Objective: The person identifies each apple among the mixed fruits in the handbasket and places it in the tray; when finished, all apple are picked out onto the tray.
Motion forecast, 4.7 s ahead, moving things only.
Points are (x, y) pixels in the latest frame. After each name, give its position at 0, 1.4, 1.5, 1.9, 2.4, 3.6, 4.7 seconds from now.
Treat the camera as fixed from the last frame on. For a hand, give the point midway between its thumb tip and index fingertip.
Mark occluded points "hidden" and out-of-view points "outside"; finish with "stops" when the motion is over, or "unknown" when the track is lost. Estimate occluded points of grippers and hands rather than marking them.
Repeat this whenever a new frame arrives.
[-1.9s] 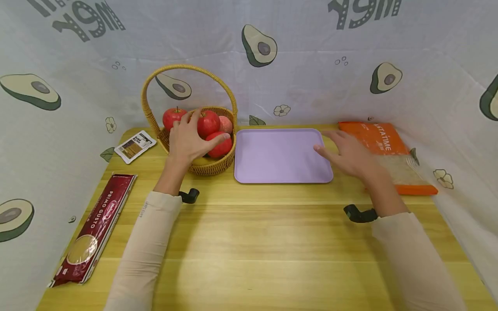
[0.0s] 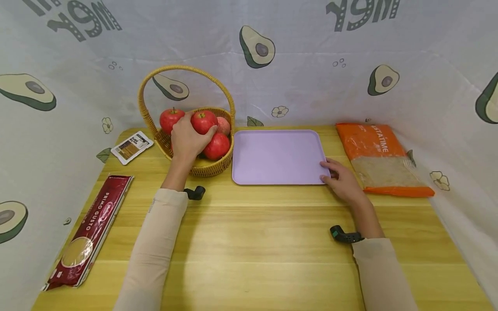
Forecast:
red apple: (204, 122) (218, 128) (222, 130) (246, 135) (259, 139) stops
left hand: (213, 118) (228, 124) (233, 126) (256, 131) (266, 135) (270, 135) (223, 126)

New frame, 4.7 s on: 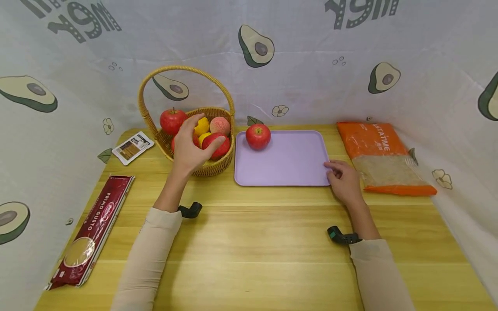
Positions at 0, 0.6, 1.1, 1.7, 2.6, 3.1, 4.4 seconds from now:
red apple: (173, 122) (175, 122) (175, 122) (175, 120) (175, 119) (178, 117) (210, 132)
left hand: (222, 126) (190, 117) (184, 116) (184, 113) (183, 112) (188, 110) (221, 127)

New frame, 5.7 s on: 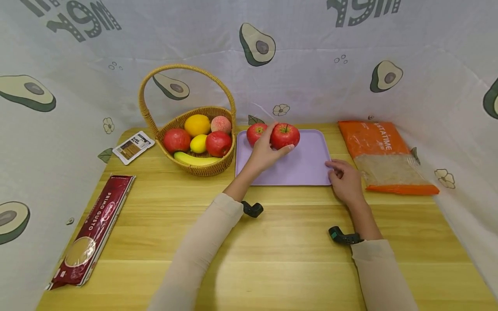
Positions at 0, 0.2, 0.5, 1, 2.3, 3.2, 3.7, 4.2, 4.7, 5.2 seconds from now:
left hand: (295, 133) (297, 132) (302, 130) (301, 133) (243, 133) (225, 128) (224, 132) (226, 136) stops

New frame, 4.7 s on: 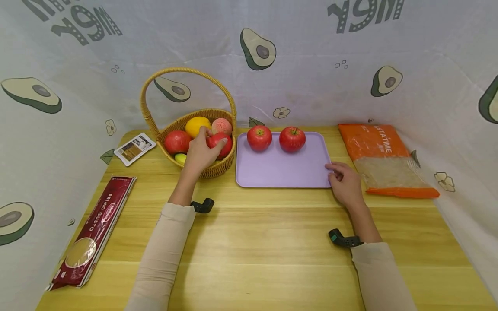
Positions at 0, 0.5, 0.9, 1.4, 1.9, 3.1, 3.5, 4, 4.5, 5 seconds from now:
red apple: (220, 145) (220, 145) (219, 142) (218, 142) (223, 143) (254, 154) (258, 158) stops
left hand: (227, 138) (227, 139) (228, 137) (229, 137) (235, 138) (267, 151) (271, 156) (271, 159) (272, 158) (251, 147)

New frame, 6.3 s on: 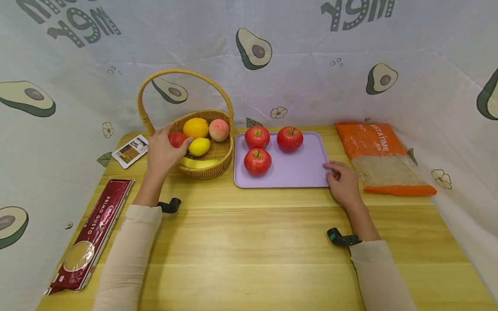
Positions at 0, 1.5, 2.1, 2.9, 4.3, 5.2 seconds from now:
red apple: (176, 143) (178, 142) (180, 138) (186, 139) (254, 145) (293, 160)
left hand: (189, 131) (189, 139) (189, 135) (198, 136) (268, 142) (304, 157)

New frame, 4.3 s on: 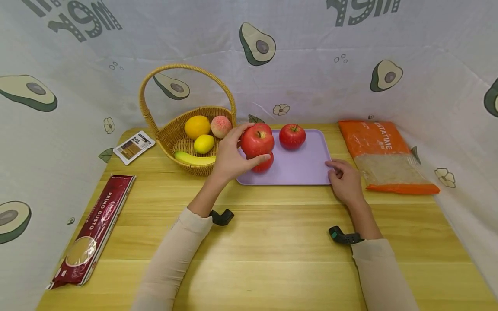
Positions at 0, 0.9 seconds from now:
red apple: (257, 143) (296, 158)
left hand: (271, 140) (307, 155)

